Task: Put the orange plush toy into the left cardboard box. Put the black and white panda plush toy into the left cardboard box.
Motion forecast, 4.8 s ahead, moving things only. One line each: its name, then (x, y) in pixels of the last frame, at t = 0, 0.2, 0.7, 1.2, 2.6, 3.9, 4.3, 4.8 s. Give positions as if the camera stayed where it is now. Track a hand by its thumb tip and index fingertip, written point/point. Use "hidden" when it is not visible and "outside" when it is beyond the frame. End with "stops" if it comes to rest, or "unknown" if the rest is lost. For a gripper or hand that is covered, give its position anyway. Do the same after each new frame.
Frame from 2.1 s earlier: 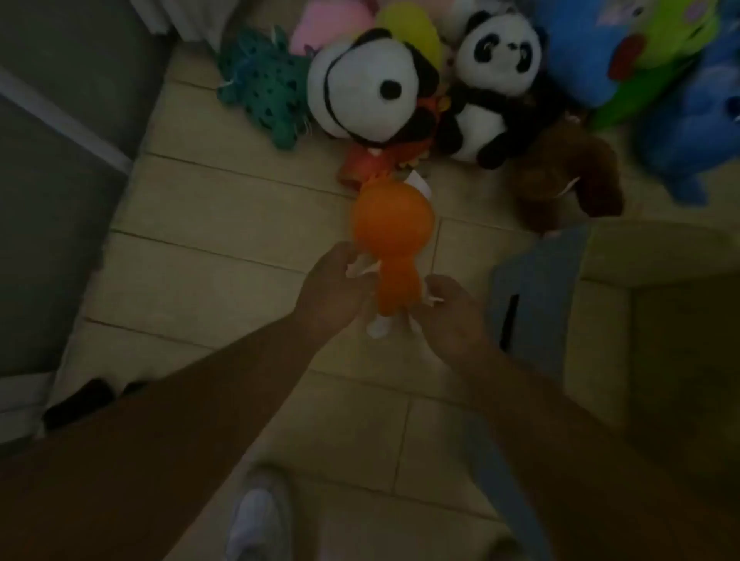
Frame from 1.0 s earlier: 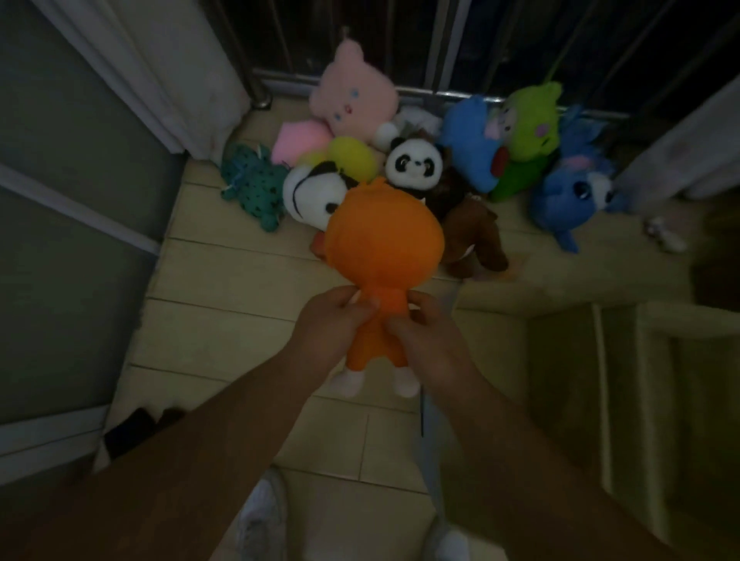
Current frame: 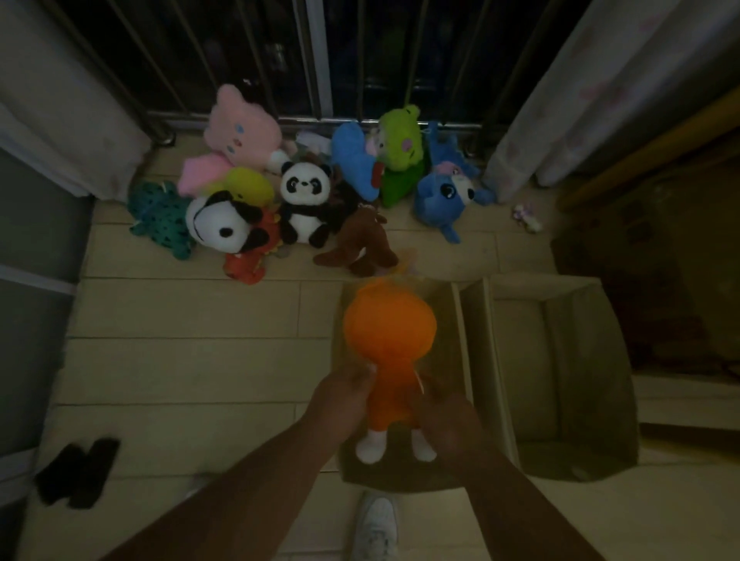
orange round-headed plush toy: (391, 359) (374, 347) (368, 386) stops
white-backed panda plush toy: (223, 223) (223, 223) (223, 223) (223, 223) (238, 228) (359, 284) (421, 322) (415, 368)
left hand: (378, 360)/(384, 375) (358, 347)/(364, 346) (262, 298)/(259, 280) (131, 245)/(124, 232) (193, 213)/(209, 213) (297, 232)/(299, 210) (439, 305)/(407, 285) (491, 342)/(477, 287)
right hand: (406, 385)/(405, 389) (397, 376)/(395, 375) (298, 300)/(304, 276) (178, 252)/(195, 229) (204, 207)/(226, 196) (301, 283)/(343, 259) (457, 367)/(487, 341) (713, 475)/(683, 397)

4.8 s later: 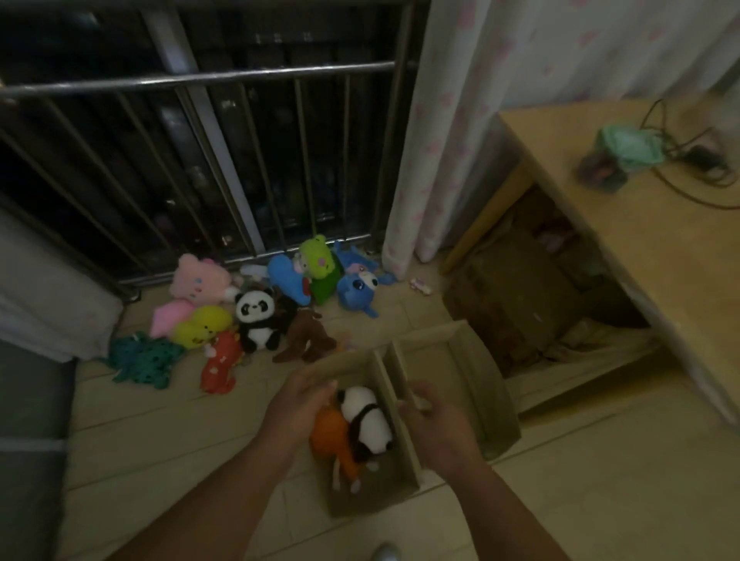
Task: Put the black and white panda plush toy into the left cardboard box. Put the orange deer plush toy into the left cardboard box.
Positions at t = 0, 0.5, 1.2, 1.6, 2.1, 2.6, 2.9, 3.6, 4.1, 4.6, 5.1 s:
red-orange deer plush toy: (222, 362) (222, 362) (222, 362) (222, 362) (222, 362) (222, 362) (222, 362) (233, 364) (229, 343) (232, 263) (297, 296)
left hand: (334, 379)/(328, 363) (273, 333)/(261, 293) outside outside outside (120, 267)/(114, 266) (185, 331)/(178, 331) (205, 365)/(210, 361) (181, 330)/(184, 334) (143, 234)/(146, 240) (155, 299)/(150, 300)
right hand: (398, 397)/(405, 379) (401, 347)/(404, 303) (11, 183)/(90, 115) outside outside (156, 278)/(149, 262) (202, 349)/(204, 339) (204, 365)/(226, 363) (189, 341)/(207, 335) (145, 238)/(178, 226) (164, 312)/(205, 278)

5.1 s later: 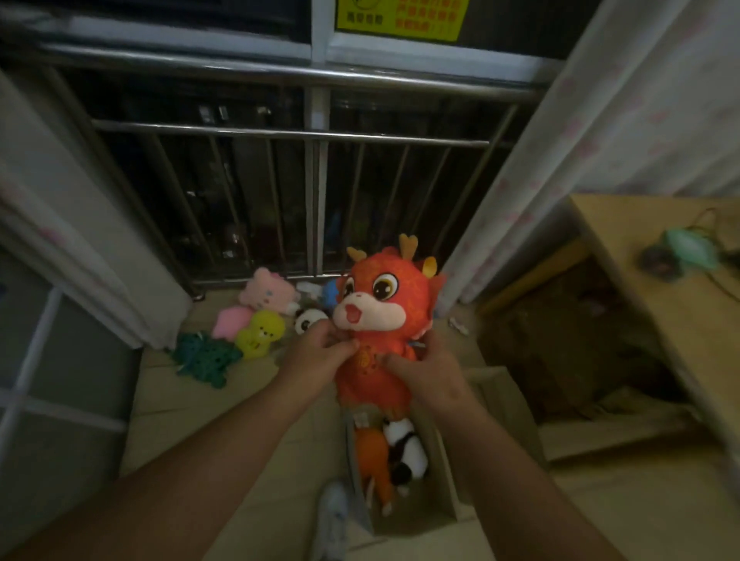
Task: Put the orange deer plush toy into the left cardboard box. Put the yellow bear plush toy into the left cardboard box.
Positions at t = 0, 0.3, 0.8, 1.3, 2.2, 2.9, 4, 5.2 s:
red-orange deer plush toy: (383, 330) (422, 375) (418, 423) (398, 495) stops
yellow bear plush toy: (260, 332) (260, 332) (260, 332) (260, 332) (260, 332) (260, 332) (263, 330) (319, 248)
left hand: (359, 341)/(351, 340) (417, 413)/(411, 403) (459, 462)/(459, 461) (473, 460)/(473, 459) (321, 375)/(320, 369) (259, 304)/(260, 304) (258, 332)/(249, 320) (319, 245)/(305, 237)
right hand: (379, 356)/(398, 330) (444, 429)/(453, 399) (503, 487)/(500, 474) (528, 476)/(523, 458) (383, 378)/(382, 363) (298, 306)/(299, 300) (259, 345)/(263, 345) (319, 259)/(330, 250)

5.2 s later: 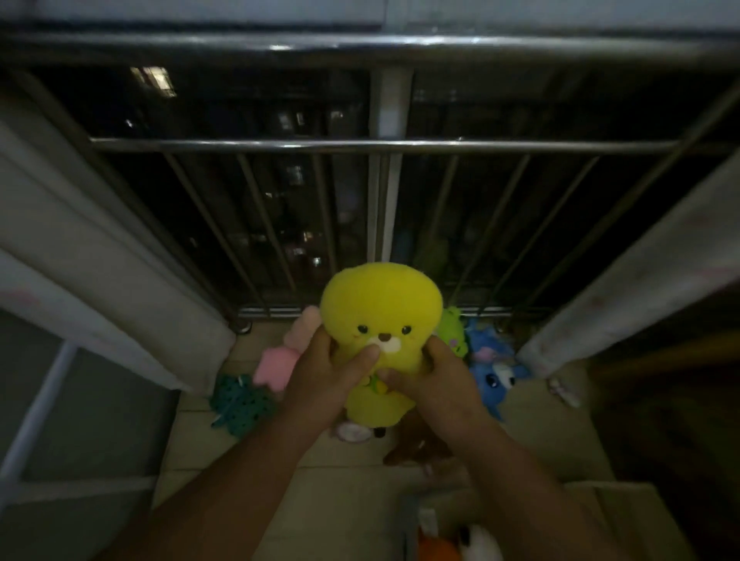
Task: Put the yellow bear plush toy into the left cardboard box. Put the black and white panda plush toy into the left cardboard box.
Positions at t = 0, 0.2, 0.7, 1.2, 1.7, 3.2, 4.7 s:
yellow bear plush toy: (380, 341) (413, 347) (484, 466) (560, 514) (493, 517) (444, 519) (444, 519)
left hand: (381, 345)/(359, 318) (435, 374)/(399, 331) outside outside outside outside (369, 392)/(366, 378)
right hand: (378, 368)/(398, 346) (430, 406)/(453, 370) outside outside outside outside (375, 381)/(384, 378)

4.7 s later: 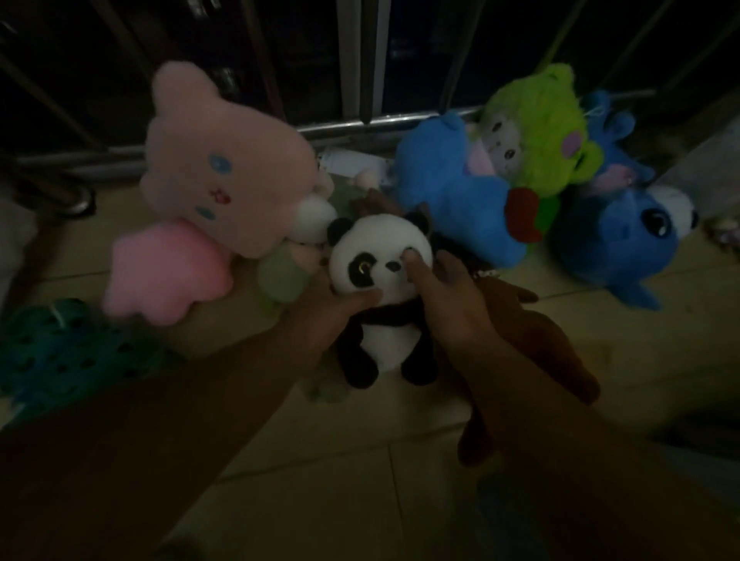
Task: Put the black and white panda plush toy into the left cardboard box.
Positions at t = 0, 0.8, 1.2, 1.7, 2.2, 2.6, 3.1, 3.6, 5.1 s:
sitting panda plush toy: (384, 295) (418, 210) hidden hidden hidden hidden hidden hidden (685, 502)
left hand: (392, 286)/(372, 260) (406, 200)/(401, 177) unknown
right hand: (402, 256)/(417, 251) (443, 175)/(458, 128) unknown

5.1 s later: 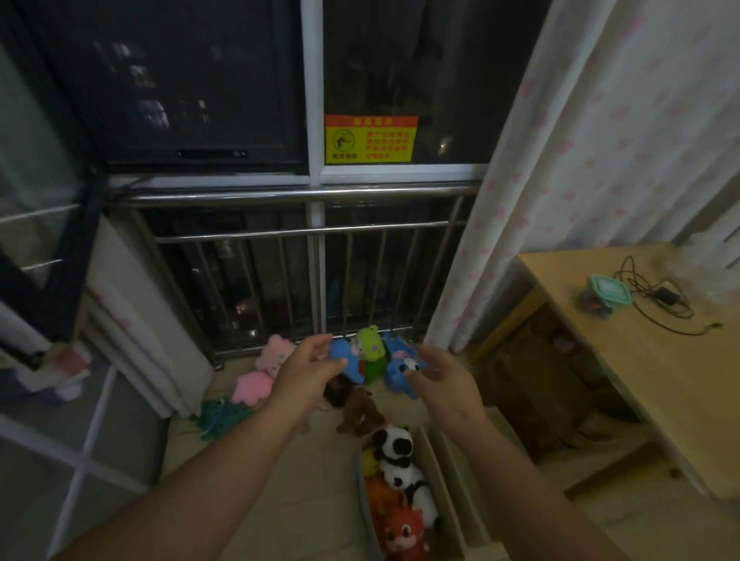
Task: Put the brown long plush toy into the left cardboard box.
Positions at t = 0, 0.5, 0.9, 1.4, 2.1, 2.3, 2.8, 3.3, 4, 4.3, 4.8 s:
long brown kangaroo plush toy: (361, 412) (361, 412) (361, 412) (361, 412) (361, 412) (361, 412) (356, 395) (362, 370) (426, 343) (462, 316) (476, 309)
left hand: (343, 356)/(335, 335) (287, 338)/(281, 315) (316, 297)/(310, 280) (344, 307)/(341, 296) (351, 385)/(347, 380) (353, 391)/(347, 387) (357, 398)/(359, 401) (358, 370)/(364, 373) (416, 350)/(413, 344) (446, 328)/(440, 315) (456, 323)/(447, 303)
right hand: (408, 369)/(420, 346) (344, 343)/(359, 321) (365, 307)/(376, 292) (376, 314)/(380, 305) (360, 381)/(365, 377) (361, 388)/(366, 382) (358, 404)/(365, 393) (359, 383)/(374, 361) (413, 375)/(439, 352) (441, 358)/(472, 330) (451, 366)/(488, 329)

